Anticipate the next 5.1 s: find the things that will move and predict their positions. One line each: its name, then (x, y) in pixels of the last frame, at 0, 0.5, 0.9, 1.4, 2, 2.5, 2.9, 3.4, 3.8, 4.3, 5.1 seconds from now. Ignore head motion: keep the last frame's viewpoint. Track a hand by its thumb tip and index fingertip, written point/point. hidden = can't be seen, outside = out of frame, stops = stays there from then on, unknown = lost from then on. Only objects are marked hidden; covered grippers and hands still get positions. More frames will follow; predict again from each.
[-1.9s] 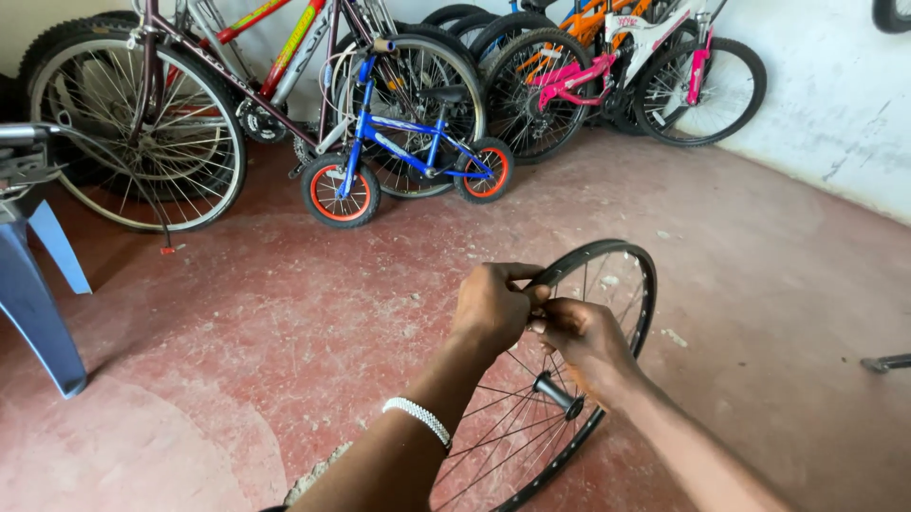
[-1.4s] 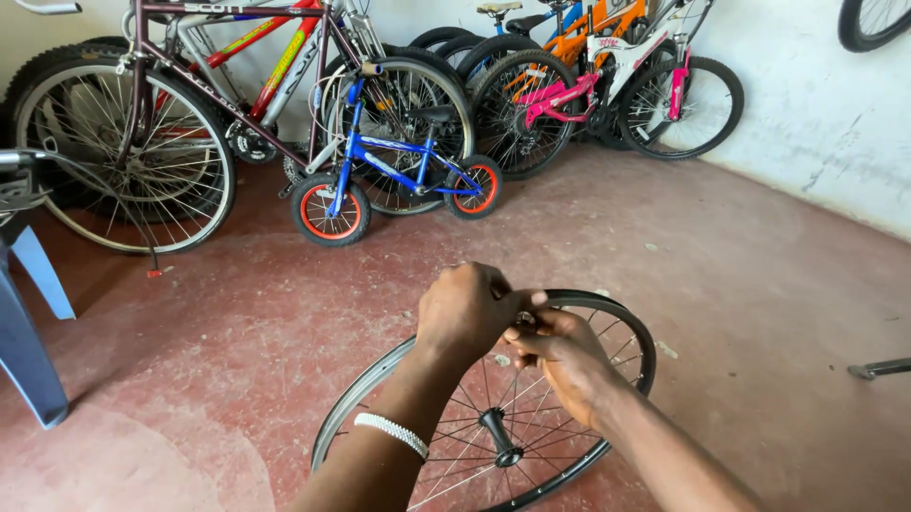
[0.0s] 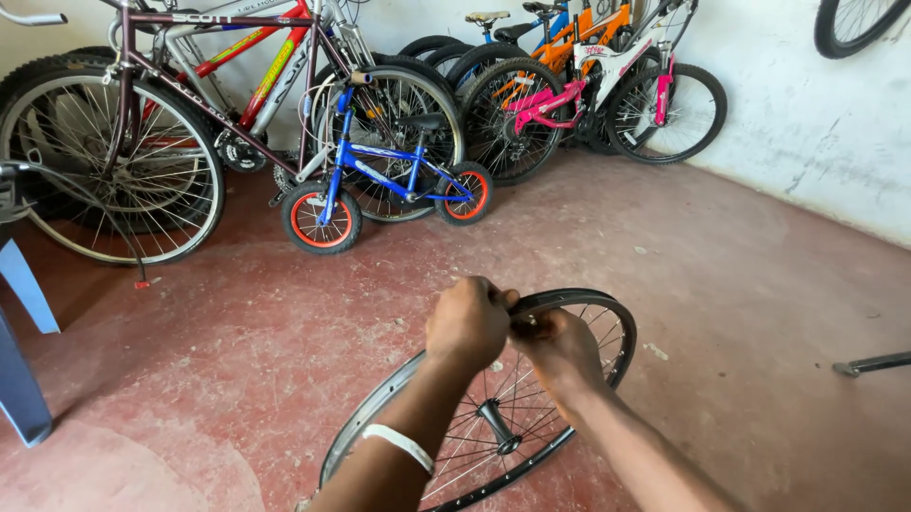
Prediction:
black spoked bicycle wheel without tire: (495, 422) (499, 414) (489, 411) (490, 409) (494, 416) (494, 412) (494, 414) (499, 416) (501, 417) (510, 418) (511, 410)
small metal spoke wrench: (527, 321) (522, 318) (518, 315) (512, 311) (511, 313) (510, 314) (512, 315) (533, 308) (533, 306) (541, 320) (552, 342)
left hand: (504, 299)/(505, 311) (519, 304)/(518, 312) (509, 305)/(505, 305) (495, 305)/(504, 295) (504, 309)/(506, 305) (487, 297)/(499, 298) (488, 302)/(501, 297) (503, 307)/(517, 298) (504, 307)/(517, 296) (519, 305)/(513, 297) (519, 302)/(508, 288)
right hand: (492, 332)/(511, 336) (521, 298)/(526, 318) (515, 328)/(508, 297) (495, 326)/(495, 301) (513, 309)/(514, 306) (504, 333)/(498, 303) (498, 339)/(506, 305) (509, 325)/(524, 303) (502, 312)/(520, 311) (529, 300)/(536, 308) (557, 351)/(561, 340)

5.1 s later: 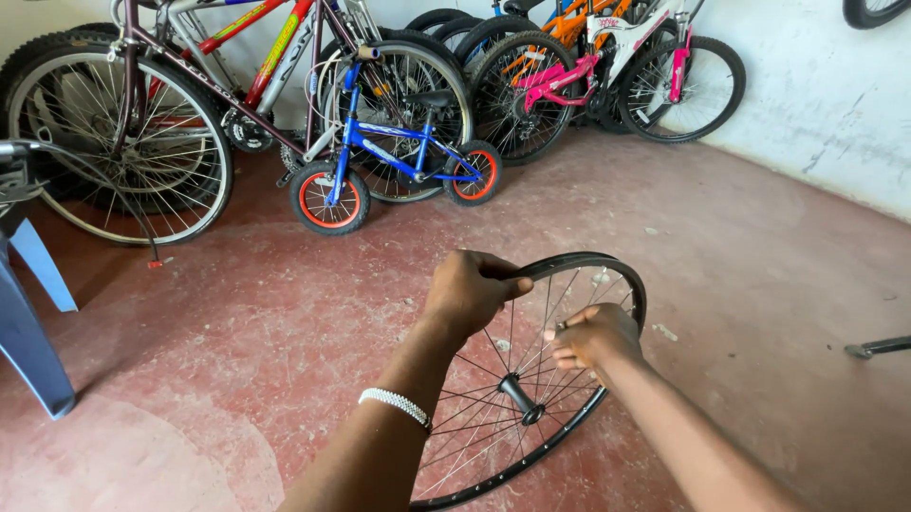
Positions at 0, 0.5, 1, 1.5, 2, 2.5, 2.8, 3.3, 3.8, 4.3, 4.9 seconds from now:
black spoked bicycle wheel without tire: (518, 395) (518, 395) (521, 400) (535, 402) (533, 402) (526, 402) (524, 402) (532, 409) (545, 416) (554, 414) (536, 415)
small metal spoke wrench: (559, 329) (520, 306) (527, 300) hidden hidden hidden hidden hidden hidden hidden hidden
left hand: (526, 288)/(515, 274) (529, 283)/(524, 273) (530, 287)/(519, 287) (558, 285)/(532, 300) (546, 296)/(526, 306) (537, 299)/(520, 301) (540, 296)/(518, 290) (551, 306)/(527, 301) (573, 311)/(549, 308) (575, 315)/(555, 310) (549, 307)/(544, 298)
right hand: (564, 338)/(569, 326) (512, 324)/(524, 309) (523, 321)/(527, 302) (554, 281)/(552, 320) (560, 321)/(541, 287) (534, 324)/(537, 309) (532, 310)/(524, 292) (556, 303)/(559, 324) (576, 305)/(561, 321) (580, 308)/(566, 324) (563, 330)/(542, 298)

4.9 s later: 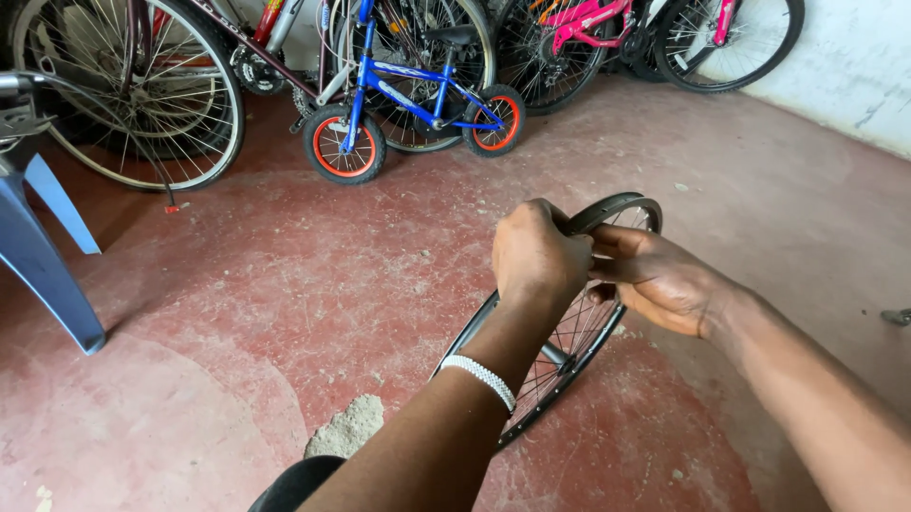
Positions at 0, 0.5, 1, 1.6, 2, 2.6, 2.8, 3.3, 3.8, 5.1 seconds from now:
black spoked bicycle wheel without tire: (554, 354) (549, 349) (552, 350) (556, 345) (560, 337) (547, 329) (548, 331) (547, 339) (554, 334) (562, 340)
small metal spoke wrench: hidden hidden hidden hidden (602, 235) (573, 249) (540, 260) (540, 252) (559, 249) (567, 258)
left hand: (573, 244)/(568, 235) (569, 244)/(571, 225) (584, 244)/(577, 228) (595, 241)/(587, 233) (560, 241)/(566, 242) (515, 221)/(523, 228) (519, 224)/(528, 231) (531, 230)/(528, 230) (541, 229)/(526, 246) (551, 236)/(549, 235)
right hand: (586, 269)/(565, 236) (562, 269)/(569, 261) (574, 243)/(579, 249) (600, 246)/(591, 258) (601, 242)/(601, 236) (576, 265)/(587, 256) (540, 281)/(543, 271) (548, 272)/(547, 259) (534, 253)/(543, 261) (569, 263)/(541, 259)

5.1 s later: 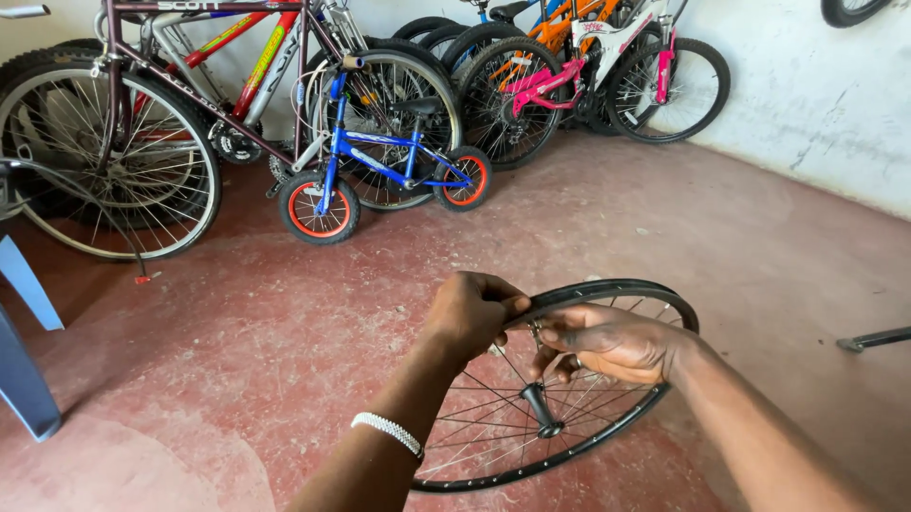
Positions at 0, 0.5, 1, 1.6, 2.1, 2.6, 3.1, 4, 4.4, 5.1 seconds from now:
small metal spoke wrench: (535, 329) (507, 318) (513, 316) hidden hidden (523, 312) hidden hidden hidden (543, 305)
left hand: (520, 306)/(519, 304) (495, 299)/(490, 297) (495, 297)/(489, 295) (515, 296)/(510, 309) (536, 305)/(523, 312) (516, 307)/(507, 301) (507, 308)/(497, 297) (508, 322)/(494, 304) (512, 310)/(508, 297) (514, 303)/(512, 291)
right hand: (537, 335)/(513, 329) (487, 331)/(494, 318) (494, 340)/(510, 317) (511, 289)/(522, 320) (527, 298)/(529, 309) (528, 320)/(512, 304) (492, 324)/(505, 309) (518, 314)/(529, 319) (509, 305)/(530, 311) (541, 313)/(557, 315)

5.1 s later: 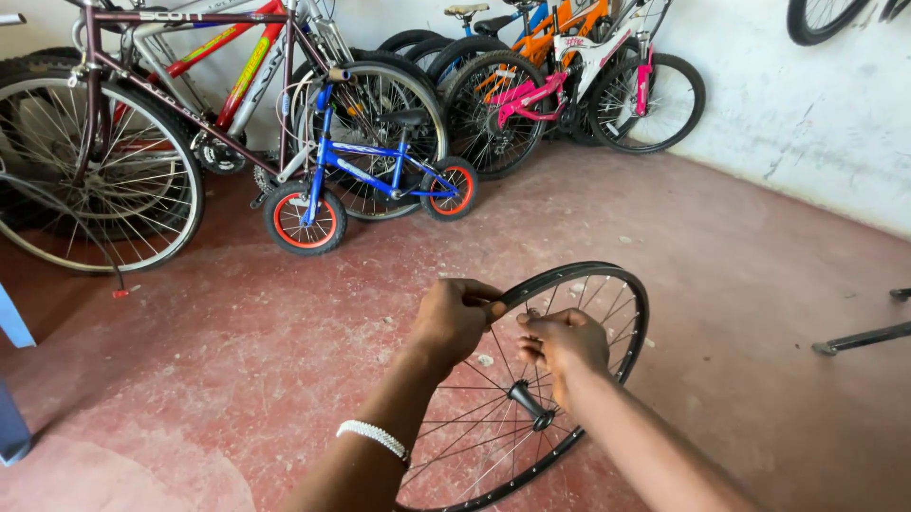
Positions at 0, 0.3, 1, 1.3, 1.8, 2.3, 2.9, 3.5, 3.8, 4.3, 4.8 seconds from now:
small metal spoke wrench: (531, 314) (514, 321) (495, 324) (496, 320) (497, 331) (505, 321) (511, 325) (517, 328) (500, 337) hidden hidden
left hand: (502, 313)/(500, 301) (485, 300)/(473, 301) (490, 308)/(489, 306) (489, 305)/(487, 302) (496, 307)/(490, 302) (502, 304)/(492, 305) (509, 302)/(486, 307) (517, 313)/(504, 305) (511, 308)/(493, 301) (522, 316)/(504, 331) (527, 312)/(515, 332)
right hand: (529, 322)/(545, 324) (513, 335)/(525, 332) (493, 342)/(497, 332) (495, 332)/(497, 319) (507, 349)/(504, 331) (502, 332)/(508, 324) (529, 332)/(515, 304) (504, 344)/(507, 322) (511, 350)/(505, 327) (509, 331)/(520, 334) (522, 314)/(529, 336)

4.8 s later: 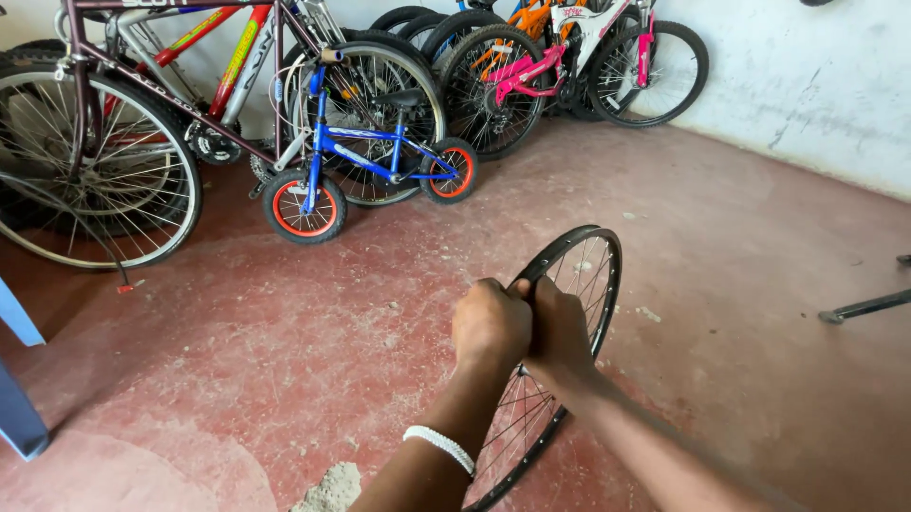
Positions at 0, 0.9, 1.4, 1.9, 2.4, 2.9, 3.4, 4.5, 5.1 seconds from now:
black spoked bicycle wheel without tire: (530, 380) (529, 369) (522, 365) (515, 367) (525, 376) stops
left hand: (520, 287)/(509, 308) (508, 291)/(511, 301) (508, 291)/(497, 308) (472, 291)/(470, 304) (488, 297)/(483, 300) (513, 294)/(499, 301) (515, 299)/(513, 314) (507, 308)/(518, 309) (503, 300)/(497, 299)
right hand: (515, 288)/(523, 310) (513, 310)/(513, 291) (508, 315)/(507, 289) (470, 316)/(468, 302) (488, 312)/(490, 305) (515, 289)/(528, 311) (508, 319)/(514, 317) (525, 331)/(511, 300) (510, 321)/(510, 310)

